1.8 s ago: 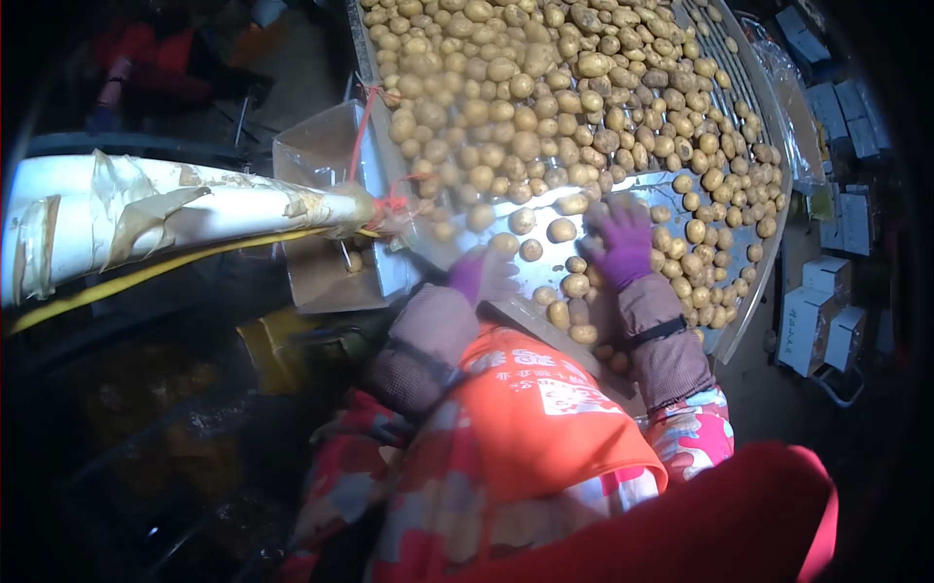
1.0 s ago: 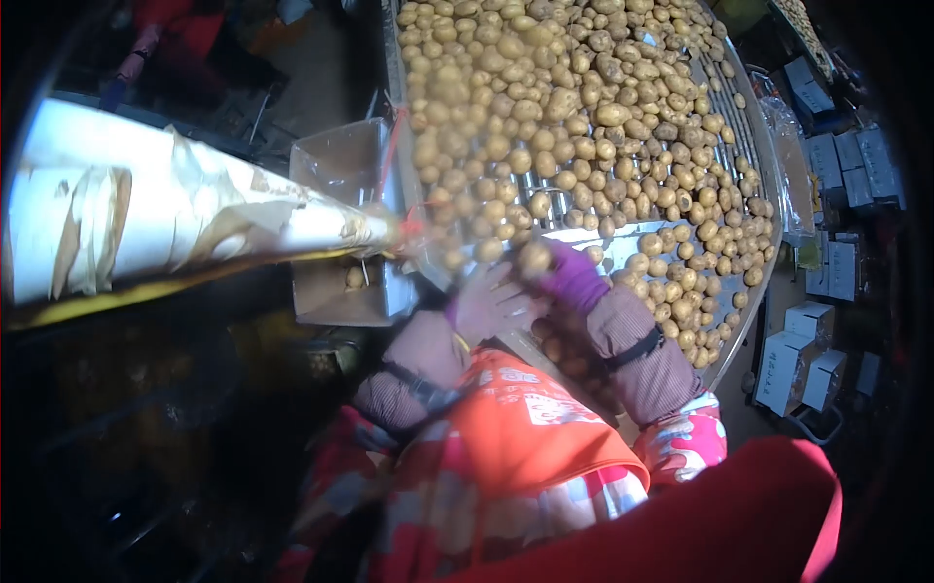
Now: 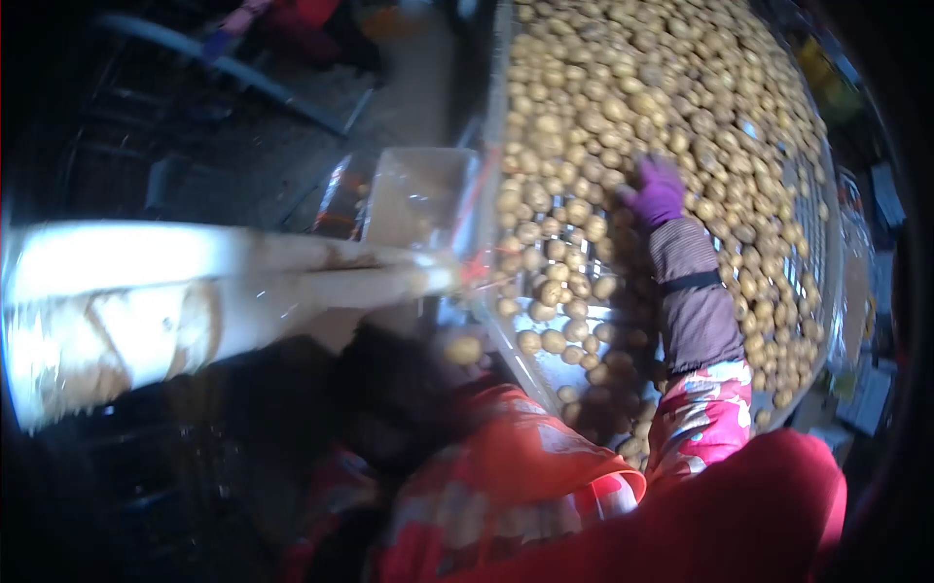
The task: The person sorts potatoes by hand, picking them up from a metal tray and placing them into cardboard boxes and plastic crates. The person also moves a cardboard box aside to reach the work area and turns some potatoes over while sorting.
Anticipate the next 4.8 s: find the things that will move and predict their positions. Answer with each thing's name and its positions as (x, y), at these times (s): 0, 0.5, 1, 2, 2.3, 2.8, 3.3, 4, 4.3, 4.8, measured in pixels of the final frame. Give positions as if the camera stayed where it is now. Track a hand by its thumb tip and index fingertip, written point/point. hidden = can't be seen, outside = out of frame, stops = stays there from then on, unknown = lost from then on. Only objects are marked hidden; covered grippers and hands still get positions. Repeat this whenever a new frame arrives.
large oblong potato: hidden (612, 296) (399, 367) (337, 286) (307, 301) (322, 260) (307, 228) hidden hidden hidden
left hand: (422, 312)/(442, 312) (486, 339)/(510, 344) (383, 350)/(408, 342) (325, 271)/(331, 259) (299, 287)/(304, 268) (305, 253)/(323, 243) (310, 226)/(308, 218) (513, 379)/(530, 364) (545, 351)/(546, 348) (540, 332)/(544, 341)
right hand: (623, 189)/(634, 161) (596, 308)/(611, 270) (589, 322)/(605, 284) unknown

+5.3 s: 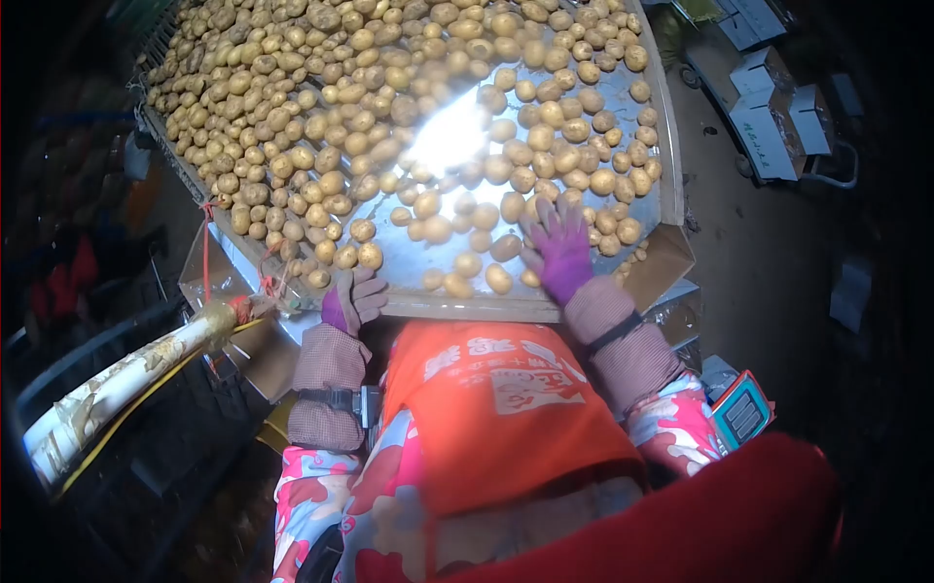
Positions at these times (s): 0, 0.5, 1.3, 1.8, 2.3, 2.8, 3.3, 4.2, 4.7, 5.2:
left hand: (344, 266)/(370, 273) (343, 264)/(370, 274) (357, 271)/(383, 272) (371, 267)/(395, 265) (349, 271)/(378, 272) (352, 265)/(378, 275) (349, 265)/(376, 276) (364, 278)/(381, 280) (363, 300)/(380, 292) (312, 372)/(332, 353)
right hand: (527, 255)/(527, 216) (537, 178)/(540, 148) (381, 181)/(366, 149) (372, 197)/(375, 194) (580, 359)/(581, 350) (535, 288)/(537, 266) (633, 263)/(637, 238) (512, 227)/(497, 201) (332, 261)/(307, 244) (319, 253)/(307, 241)

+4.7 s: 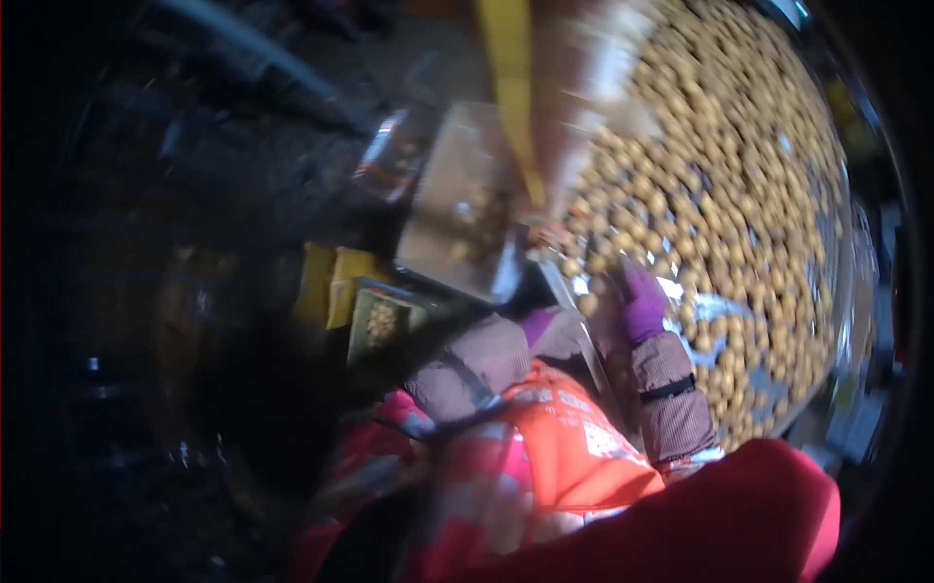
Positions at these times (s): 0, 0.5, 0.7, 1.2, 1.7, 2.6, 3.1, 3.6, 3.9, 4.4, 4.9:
handful of small potatoes: hidden hidden hidden hidden hidden hidden hidden (680, 348) (651, 353) (600, 361) (639, 369)
left hand: (571, 314)/(580, 323) (489, 304)/(504, 308) (495, 299)/(510, 302) (514, 336)/(525, 320) (504, 356)/(510, 330) (447, 284)/(457, 258) (400, 307)/(410, 308) (600, 359)/(600, 362) (607, 368)/(607, 372) (610, 373)/(615, 365) (641, 382)/(658, 367)
right hand: (616, 288)/(622, 260) (606, 266)/(608, 248) (608, 267)/(613, 250) (573, 323)/(578, 304) (657, 289)/(672, 267) (588, 358)/(597, 337) (593, 357)/(600, 341) (670, 371)/(673, 365) (662, 348)/(667, 335) (705, 358)/(703, 349) (728, 387)/(730, 386)

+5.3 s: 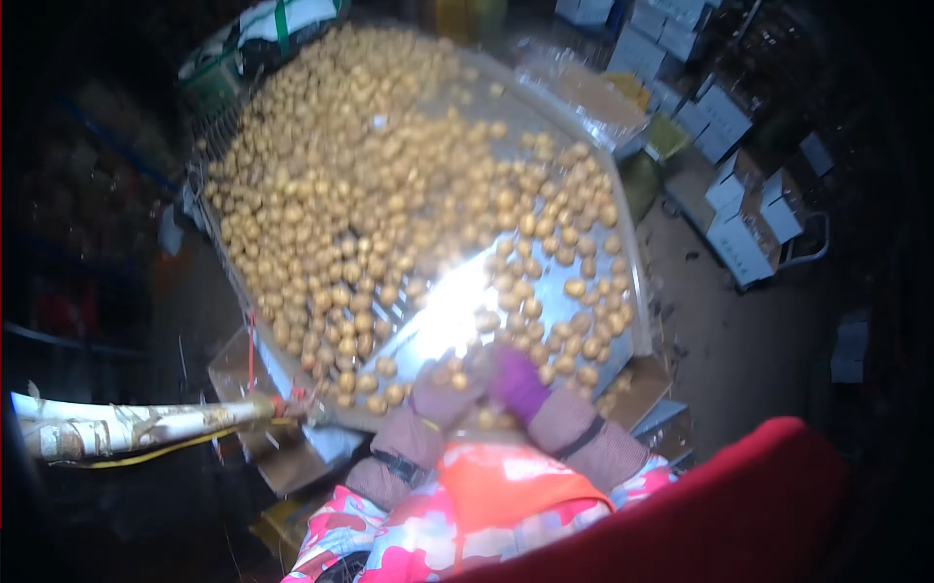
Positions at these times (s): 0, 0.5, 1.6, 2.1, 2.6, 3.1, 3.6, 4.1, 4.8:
handful of small potatoes: (452, 376) (456, 399) (415, 467) (358, 507) hidden hidden hidden hidden hidden
left hand: (464, 372)/(480, 359) (466, 389)/(474, 370) (395, 449)/(416, 445) (336, 500)/(344, 492) (366, 557)/(372, 549) (339, 462)/(340, 450) (511, 402)/(516, 381) (500, 396)/(506, 381) (479, 416)/(482, 393)
right hand: (486, 367)/(485, 344) (594, 284)/(593, 282) (447, 364)/(447, 340) (432, 378)/(430, 366) (331, 548)/(325, 545) (442, 482)/(436, 460) (536, 474)/(536, 454) (546, 435)/(550, 414) (482, 427)/(482, 397)

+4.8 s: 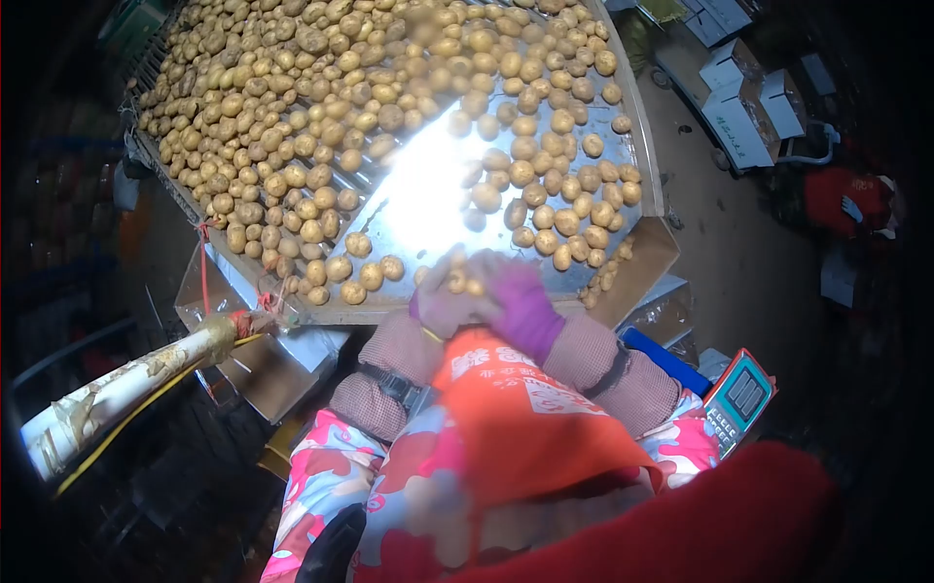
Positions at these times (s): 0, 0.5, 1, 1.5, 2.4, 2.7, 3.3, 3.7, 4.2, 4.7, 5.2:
few small potatoes: (463, 281) (377, 350) hidden hidden hidden hidden hidden hidden hidden hidden hidden
round golden potato: hidden hidden hidden (433, 307) (406, 304) (376, 334) (291, 441) (294, 478) (263, 411) (361, 292) (549, 114)
left hand: (476, 289)/(476, 261) (358, 338)/(374, 322) (322, 428)/(320, 412) (450, 312)/(452, 291) (423, 316)/(403, 267) (394, 350)/(381, 308) (300, 446)/(289, 434) (274, 480)/(275, 475) (250, 382)/(258, 368) (456, 292)/(473, 272) (355, 289)/(321, 266)
right hand: (482, 303)/(478, 265) (542, 217)/(539, 189) (507, 223)/(514, 197) (552, 233)/(553, 205) (408, 332)/(395, 295) (393, 308)/(387, 296) (402, 311)/(377, 289) (395, 320)/(369, 295) (408, 293)/(403, 285) (475, 301)/(480, 279) (527, 106)/(536, 99)

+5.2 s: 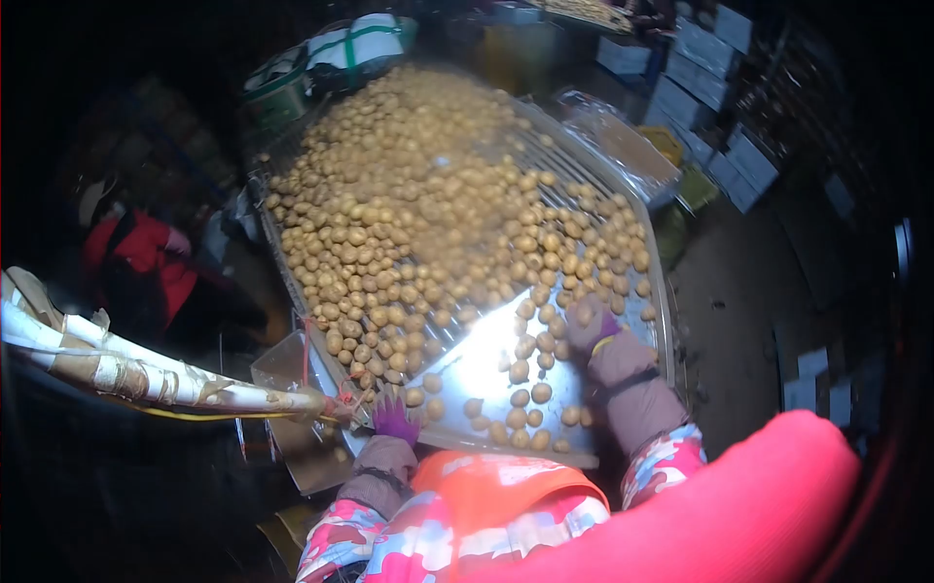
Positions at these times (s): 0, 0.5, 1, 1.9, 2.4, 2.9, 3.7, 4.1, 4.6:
left hand: (420, 413)/(398, 389) (419, 416)/(396, 395) (429, 412)/(414, 382) (551, 410)/(563, 384) (459, 416)/(460, 390) (501, 436)/(511, 419) (430, 405)/(419, 376) stops
right hand: (570, 308)/(577, 302) (594, 251)/(605, 233) (537, 355)/(550, 331) (557, 510)/(577, 500) (574, 403)/(602, 388) (552, 440)/(567, 416) (581, 278)/(589, 257) (547, 309)/(553, 284) (592, 229)/(605, 217)

